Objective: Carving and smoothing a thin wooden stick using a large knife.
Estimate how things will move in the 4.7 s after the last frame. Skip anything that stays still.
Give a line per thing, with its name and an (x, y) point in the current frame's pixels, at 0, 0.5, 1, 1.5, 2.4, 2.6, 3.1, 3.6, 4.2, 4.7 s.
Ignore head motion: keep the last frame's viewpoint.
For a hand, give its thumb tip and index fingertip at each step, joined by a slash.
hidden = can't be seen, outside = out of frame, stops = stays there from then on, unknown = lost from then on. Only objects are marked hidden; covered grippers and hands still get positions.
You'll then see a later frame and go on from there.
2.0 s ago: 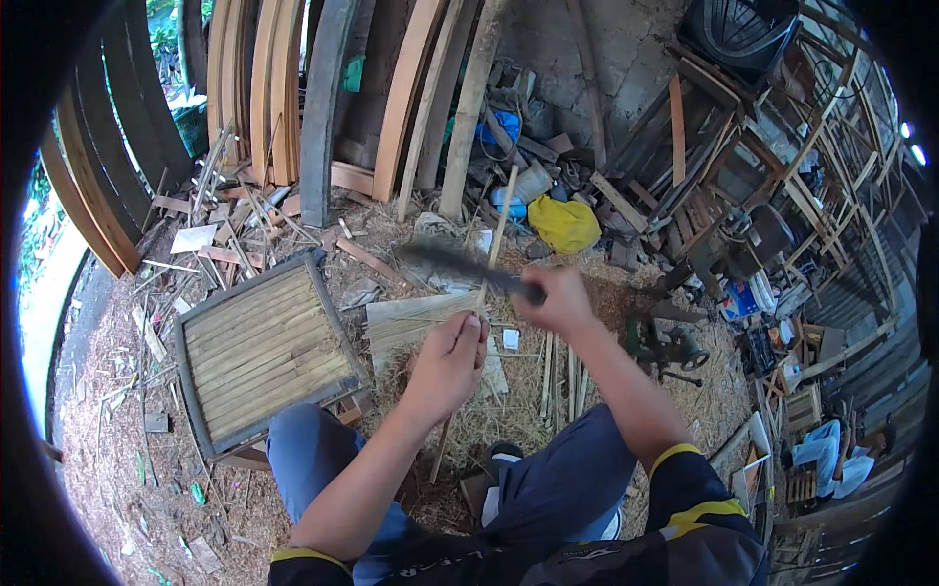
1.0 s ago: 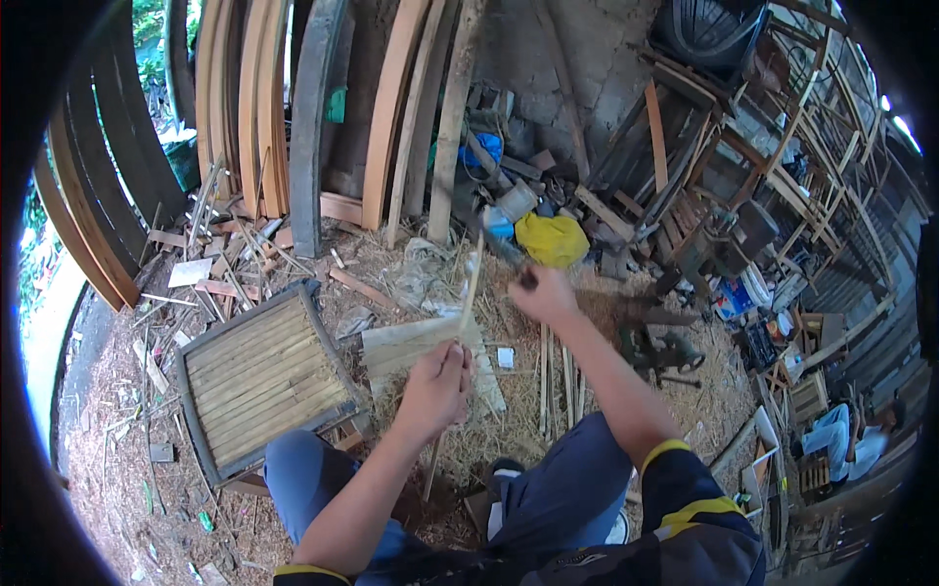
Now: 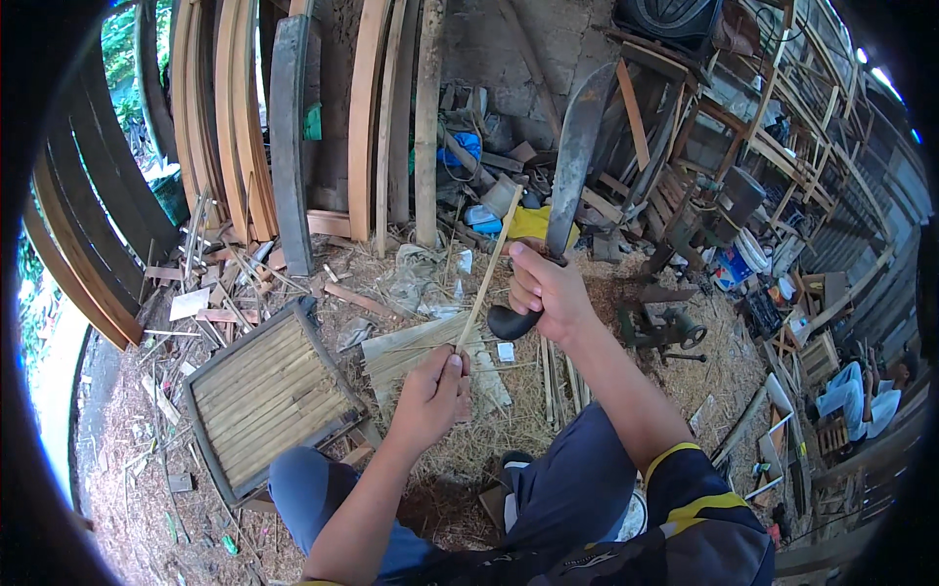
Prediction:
large knife with black handle: (565, 205) (566, 204) (566, 201) (567, 197) (547, 204) (533, 244) (428, 378) (480, 174) (485, 190) (475, 230)
thin wooden stick: (461, 343) (468, 347) (470, 346) (474, 342) (490, 352) (488, 355) (466, 357) (451, 389) (452, 370) (438, 370)
left hand: (455, 354)/(461, 371) (465, 357)/(467, 371) (466, 356)/(467, 368) (470, 356)/(467, 368) (486, 365)/(496, 372) (484, 370)/(499, 379) (463, 383)/(481, 403) (448, 391)/(467, 418) (443, 369)/(461, 398) (437, 369)/(451, 395)
right hand: (512, 244)/(505, 251) (511, 248)/(520, 259) (509, 254)/(508, 254) (514, 258)/(506, 255) (528, 267)/(528, 286) (539, 269)/(536, 300) (482, 399)/(529, 344) (511, 276)/(550, 257) (499, 274)/(523, 273) (498, 282)/(516, 277)

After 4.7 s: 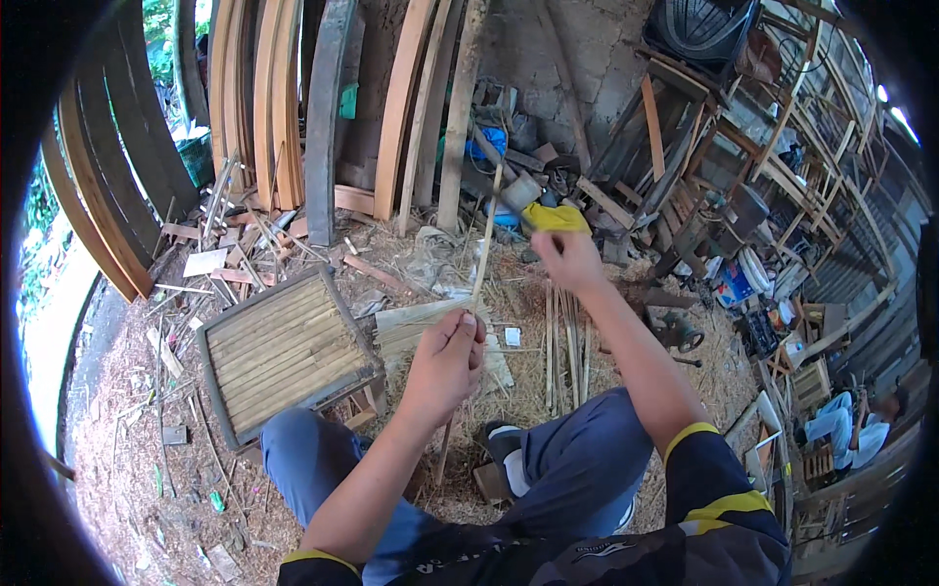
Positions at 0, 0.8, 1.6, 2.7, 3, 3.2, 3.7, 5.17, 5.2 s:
large knife with black handle: (508, 208) (561, 190) (471, 231) (494, 238) (489, 184) (425, 258) (428, 286) (461, 248) (467, 230)
thin wooden stick: (472, 314) (497, 325) (465, 286) (440, 290) (417, 283) (425, 281) (441, 273) (455, 299) (454, 301)
left hand: (472, 313)/(481, 337) (489, 334)/(496, 352) (462, 286)/(475, 304) (434, 299)/(443, 319) (415, 287)/(428, 302) (419, 282)/(433, 300) (435, 285)/(447, 305) (447, 299)/(457, 326) (446, 300)/(456, 326)
right hand: (524, 253)/(537, 255) (528, 225)/(519, 235) (496, 265)/(516, 266) (486, 249)/(506, 272) (505, 228)/(499, 270) (466, 276)/(488, 273) (467, 290)/(499, 269) (488, 286)/(514, 271) (492, 273)/(518, 264)

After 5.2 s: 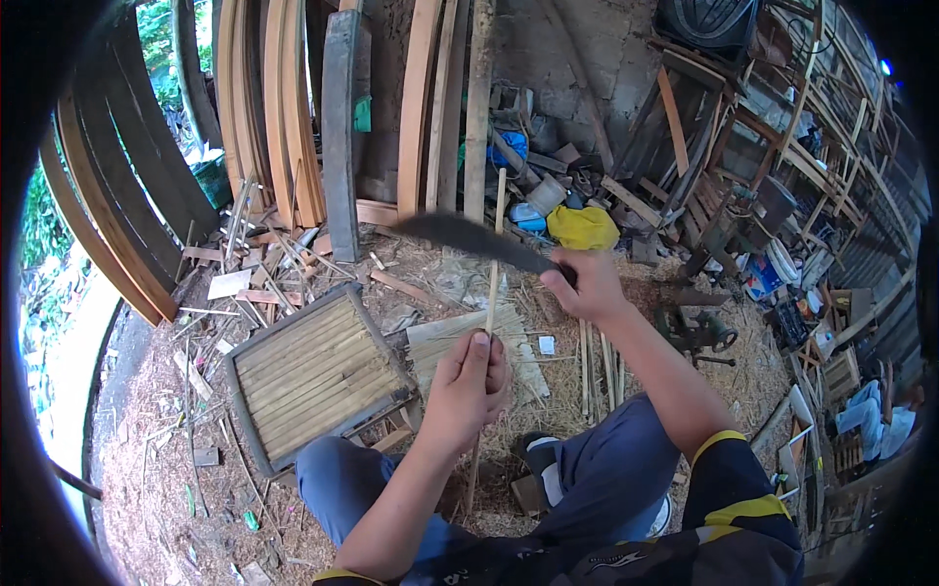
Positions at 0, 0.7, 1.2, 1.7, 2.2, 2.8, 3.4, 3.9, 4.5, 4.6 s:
large knife with black handle: (496, 248) (490, 288) (536, 243) (449, 343) (448, 331) (541, 200) (542, 216) (483, 259) (595, 221) (605, 218)
thin wooden stick: (489, 328) (498, 341) (478, 326) (474, 318) (464, 321) (482, 329) (450, 290) (459, 410) (516, 338) (520, 342)
left hand: (480, 328)/(492, 354) (487, 342)/(498, 369) (473, 332)/(484, 350) (469, 337)/(479, 352) (463, 336)/(474, 352) (479, 342)/(488, 357) (456, 316)/(459, 312) (444, 321)/(476, 310) (501, 354)/(512, 345) (504, 359)/(516, 358)
right hand: (526, 293)/(552, 280) (538, 280)/(559, 276) (549, 254)/(554, 283) (496, 346)/(528, 317) (502, 315)/(527, 296) (555, 231)/(556, 270) (520, 259)/(526, 280) (486, 294)/(479, 310) (562, 234)/(558, 246) (570, 230)/(567, 243)

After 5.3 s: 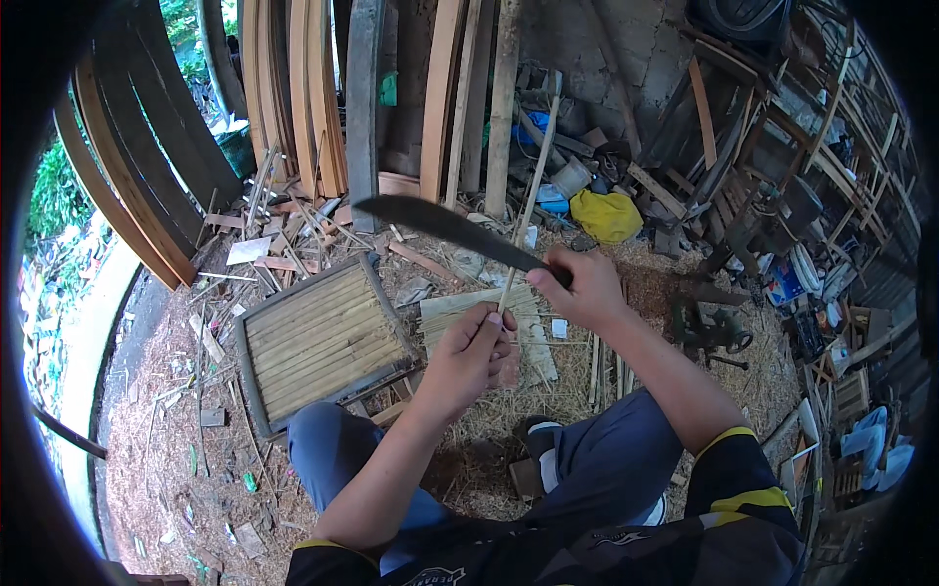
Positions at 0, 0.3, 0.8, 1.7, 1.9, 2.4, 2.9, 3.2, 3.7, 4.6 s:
large knife with black handle: (477, 239) (457, 292) (458, 298) (467, 264) (485, 227) (473, 294) (472, 267) (488, 251) (569, 198) (500, 310)
thin wooden stick: (511, 275) (494, 265) (494, 268) (490, 276) (483, 279) (484, 272) (491, 284) (493, 291) (505, 328) (390, 307)
left hand: (497, 312)/(512, 324) (480, 304)/(494, 320) (483, 306)/(494, 324) (481, 306)/(488, 328) (478, 306)/(485, 327) (476, 309)/(479, 322) (485, 314)/(483, 317) (487, 319)/(486, 322) (500, 346)/(497, 348) (364, 296)/(373, 288)
right hand: (527, 273)/(551, 274) (508, 309)/(543, 290) (502, 310)/(545, 288) (517, 280)/(551, 275) (520, 273)/(551, 267) (512, 294)/(549, 282) (507, 288)/(544, 275) (525, 268)/(554, 263) (554, 228)/(559, 253) (479, 311)/(482, 328)

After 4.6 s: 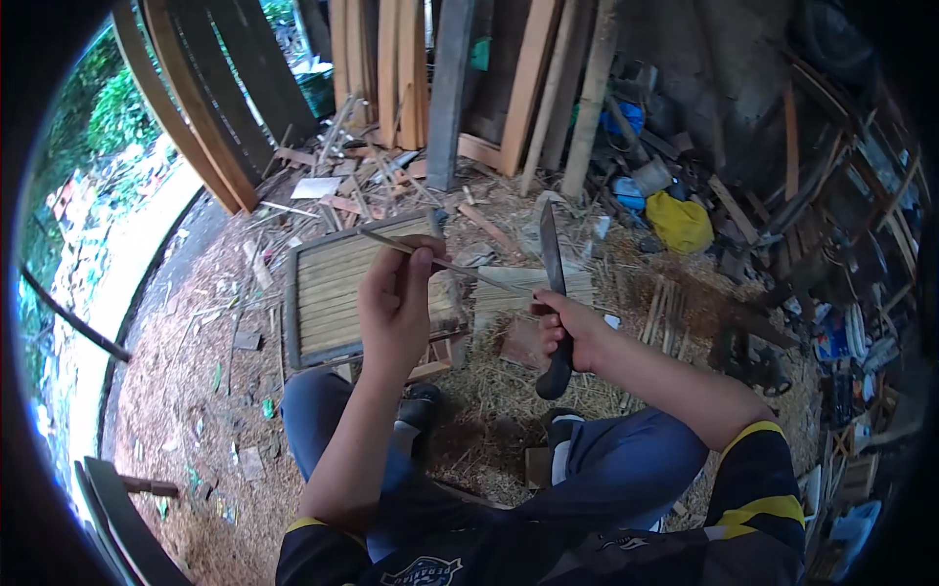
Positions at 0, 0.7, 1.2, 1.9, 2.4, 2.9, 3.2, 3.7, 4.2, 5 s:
large knife with black handle: (558, 293) (519, 276) (541, 279) (529, 288) (491, 309) (401, 294) (374, 312) (398, 318) (395, 312) (380, 314)
thin wooden stick: (448, 265) (356, 286) (359, 281) (381, 271) (372, 275) (380, 298) (355, 323) (361, 344) (356, 335) (357, 343)
left hand: (423, 248)/(434, 242) (309, 271)/(298, 242) (331, 263)/(329, 237) (370, 253)/(368, 227) (358, 259)/(358, 238) (361, 289)/(363, 288) (358, 321)/(357, 317) (356, 340)/(352, 331) (352, 335)/(344, 325) (362, 341)/(360, 337)
right hand: (536, 289)/(535, 307) (499, 284)/(504, 299) (521, 289)/(525, 303) (519, 311)/(527, 327) (500, 326)/(507, 353) (437, 339)/(442, 369) (417, 359)/(429, 385) (430, 358)/(444, 385) stops

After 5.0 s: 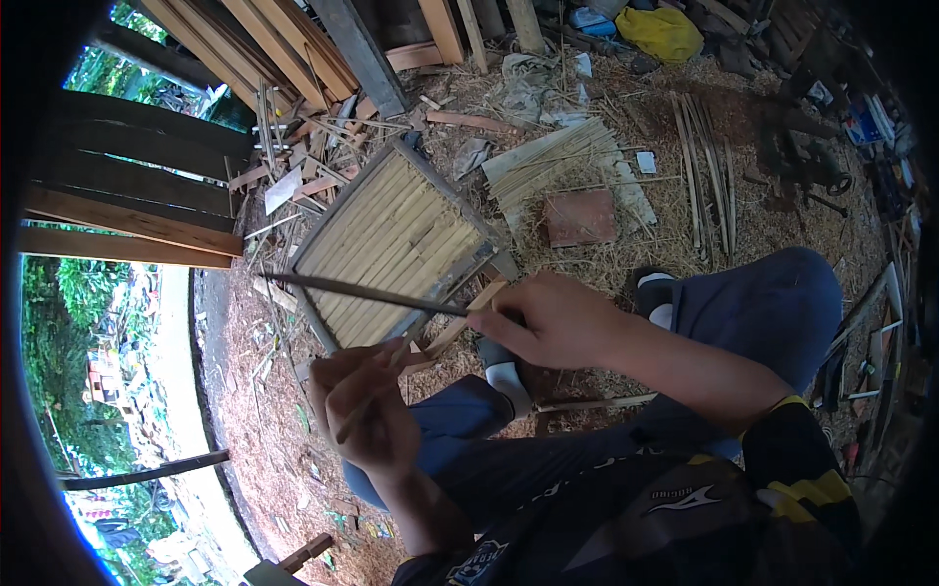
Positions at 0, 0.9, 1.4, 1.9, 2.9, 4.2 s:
large knife with black handle: (396, 299) (419, 277) (393, 296) (413, 277) (476, 255) (488, 255)
thin wooden stick: (384, 366) (385, 370) (367, 362) (360, 336) (350, 302) (350, 298)
left hand: (390, 356)/(381, 360) (383, 349)/(377, 355) (363, 348)/(352, 346) (343, 346)/(333, 340) (306, 326)/(295, 318) (303, 314)/(295, 309)
right hand: (478, 320)/(515, 329) (491, 300)/(524, 318) (482, 310)/(517, 327) (488, 302)/(525, 319) (521, 279)/(553, 296) (539, 276)/(577, 294)

